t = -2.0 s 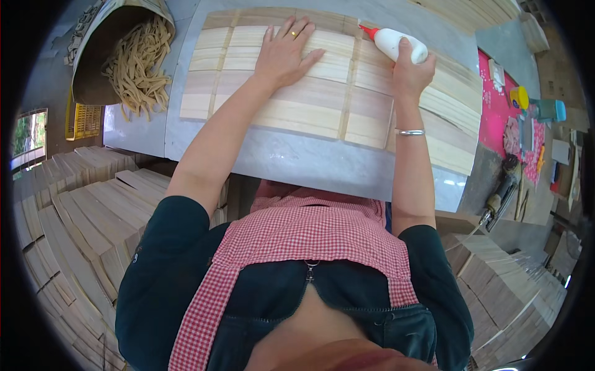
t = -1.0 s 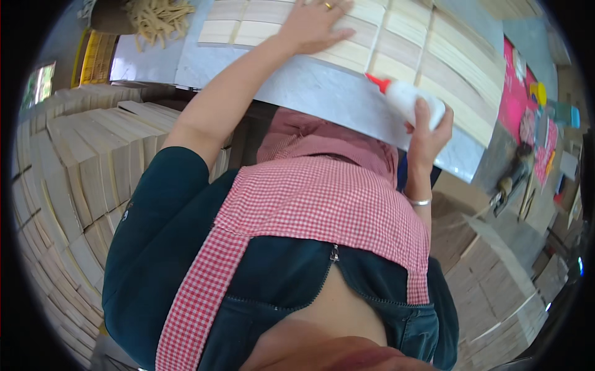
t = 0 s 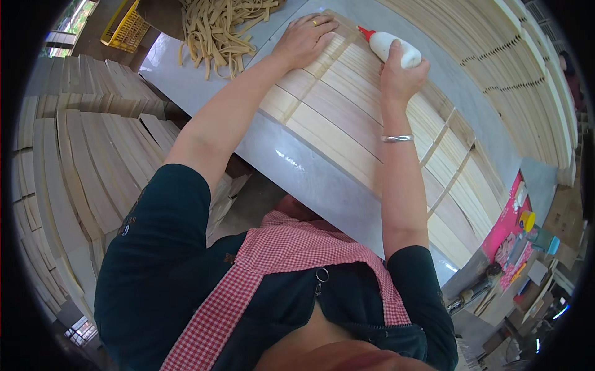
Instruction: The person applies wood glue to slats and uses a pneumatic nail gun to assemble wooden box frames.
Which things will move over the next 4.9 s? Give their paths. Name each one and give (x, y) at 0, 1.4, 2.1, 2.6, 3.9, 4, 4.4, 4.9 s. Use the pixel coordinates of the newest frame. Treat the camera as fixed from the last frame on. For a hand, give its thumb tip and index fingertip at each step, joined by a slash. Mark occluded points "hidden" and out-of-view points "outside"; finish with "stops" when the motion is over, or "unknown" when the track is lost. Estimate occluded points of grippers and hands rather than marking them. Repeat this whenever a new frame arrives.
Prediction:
white glue bottle with red nozzle: (391, 48) (335, 124) (352, 154) (410, 177) (459, 222) (460, 225) (458, 228) (471, 230)
pink cloth rag: (507, 250) (507, 250) (507, 250) (507, 250) (504, 271) (504, 271) (489, 254) (482, 239)
left hand: (330, 34)/(335, 23) (302, 55)/(305, 46) (282, 49)/(283, 34) (414, 176)/(419, 161) (446, 219)/(463, 208) (448, 220)/(464, 209) (450, 227)/(463, 219) (458, 226)/(473, 215)
right hand: (395, 44)/(410, 56) (333, 120)/(361, 115) (351, 158)/(373, 144) (472, 190)/(483, 187) (519, 273)/(522, 265) (514, 273)/(519, 265) (496, 245)/(501, 239) (500, 234)/(503, 230)

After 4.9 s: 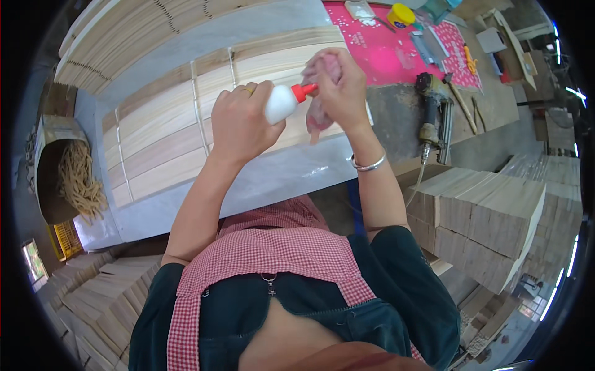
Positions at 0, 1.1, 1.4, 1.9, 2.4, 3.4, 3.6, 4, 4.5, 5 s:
white glue bottle with red nozzle: (281, 102) (378, 43) (384, 33) (381, 39) stops
pink cloth rag: (322, 88) (413, 65) stops
grooved wooden slat (foldable box frame): (197, 164) (197, 164) (197, 164) (220, 156) (212, 142) (184, 129) (181, 148) (207, 199) (205, 201) (194, 211)
batch of grooved wooden slats: (212, 100) (212, 100) (212, 100) (217, 101) (209, 86) (170, 154) stops
left hand: (274, 115)/(266, 94) (287, 113)/(288, 84) (176, 187)/(158, 162) (141, 199)/(119, 186) (144, 180)/(118, 166) (155, 184)/(155, 167) (158, 180)/(158, 154) (173, 174)/(170, 152) (183, 175)/(171, 150) (198, 205)/(169, 164)
right hand: (328, 61)/(327, 56) (365, 57)/(380, 48) (373, 41)/(402, 30) (323, 136)/(321, 106) (324, 107)/(321, 85) (310, 133)/(297, 115) (269, 159)/(258, 147) (222, 193)/(226, 181) (222, 188)/(230, 178) (208, 202)/(216, 189)

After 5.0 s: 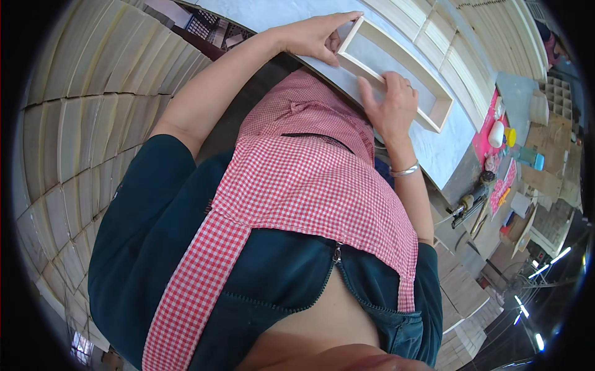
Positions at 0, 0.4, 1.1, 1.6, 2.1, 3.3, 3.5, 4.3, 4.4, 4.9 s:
grooved wooden slat (foldable box frame): (394, 73) (402, 73) (405, 65) (360, 61) (362, 61) (391, 68) (398, 73) (391, 73) (390, 73) (395, 73)
tan rubber band: hidden hidden hidden hidden outside (370, 19) (368, 24) (383, 92) stops
left hand: (333, 65)/(358, 18) (336, 64)/(364, 17) (341, 67)/(365, 25) (346, 73)/(361, 39) (346, 70)/(361, 43) (338, 69)/(358, 21) (340, 62)/(359, 15) (328, 62)/(354, 17) (324, 60)/(351, 16) (337, 49)/(340, 40)
right hand: (360, 76)/(380, 79) (338, 53)/(361, 64) (346, 57)/(342, 38) outside outside (365, 38)/(375, 45) (338, 69)/(349, 75) (441, 125)/(449, 104) (434, 124)/(442, 103) (436, 121)/(446, 107)

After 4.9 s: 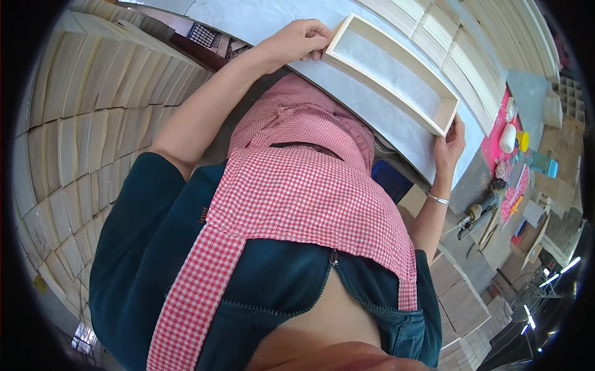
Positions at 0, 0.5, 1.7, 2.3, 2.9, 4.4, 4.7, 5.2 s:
white glue bottle with red nozzle: (508, 137) (508, 137) (508, 137) (508, 137) (508, 137) (514, 163) (490, 123) (428, 89)
grooved wooden slat (foldable box frame): (392, 73) (392, 73) (392, 75) (389, 86) (392, 87) (379, 70) stops
tan rubber band: (379, 91) (382, 93) (385, 96) (377, 105) (378, 105) hidden (366, 89) (366, 89)
left hand: (325, 51)/(330, 41) (326, 44)/(329, 38) (328, 44)/(329, 41) (310, 20)/(304, 41) (327, 51)/(331, 42) (269, 15)/(269, 24) (256, 33)/(260, 42) (253, 52)/(260, 61)
right hand: (439, 124)/(450, 109) (441, 125)/(450, 111) (450, 138)/(447, 127) (455, 140)/(443, 139) (440, 134)/(436, 131) (513, 165)/(516, 172) (495, 139)/(506, 136) (446, 100)/(455, 83)

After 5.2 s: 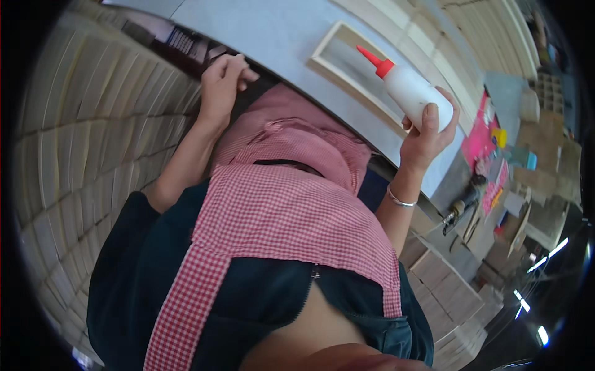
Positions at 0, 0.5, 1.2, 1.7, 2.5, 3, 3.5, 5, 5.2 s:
white glue bottle with red nozzle: (415, 96) (375, 89) (382, 65) (396, 68) (440, 131) (452, 153) (442, 179) (400, 147) (414, 164)
left hand: (239, 59)/(246, 69) (235, 83)/(239, 85) (220, 84)/(225, 88) (217, 85)/(222, 94) (219, 93)/(222, 97) (218, 95)/(223, 100) (217, 94)/(223, 101) (222, 107)/(217, 118) (222, 108)/(215, 118)
right hand: (433, 106)/(440, 89) (376, 98)/(405, 75) (375, 76)/(407, 55) (388, 76)/(420, 61) (434, 135)/(459, 131) (445, 157)/(469, 157) (435, 183)/(460, 181) (389, 153)/(424, 143) (404, 170)/(436, 163)

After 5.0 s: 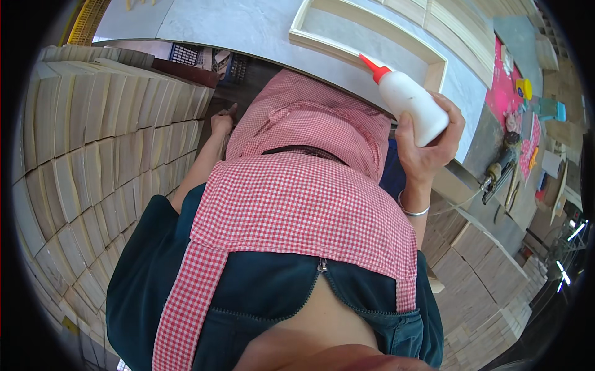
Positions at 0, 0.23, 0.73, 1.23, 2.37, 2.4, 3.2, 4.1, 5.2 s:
white glue bottle with red nozzle: (410, 105) (431, 123) (459, 150) (491, 142) (507, 86) stops
thin rectangular wooden panel: hidden hidden hidden hidden (498, 245) (497, 245) (519, 78) (363, 36) (361, 42)
left hand: (234, 105)/(231, 117) (234, 105)/(230, 117) (233, 107)/(225, 117) (219, 114)/(215, 112) (304, 30)/(308, 29) (298, 31)/(303, 30) (244, 90)/(241, 99) (293, 38)/(288, 29) (288, 36)/(284, 30)
right hand: (401, 114)/(436, 95) (423, 131)/(457, 118) (451, 156)/(480, 150) (485, 142)/(496, 150) (530, 272)/(524, 286) (529, 272)/(523, 287) (512, 144)/(538, 115) (409, 76)/(405, 28) (435, 76)/(459, 48)

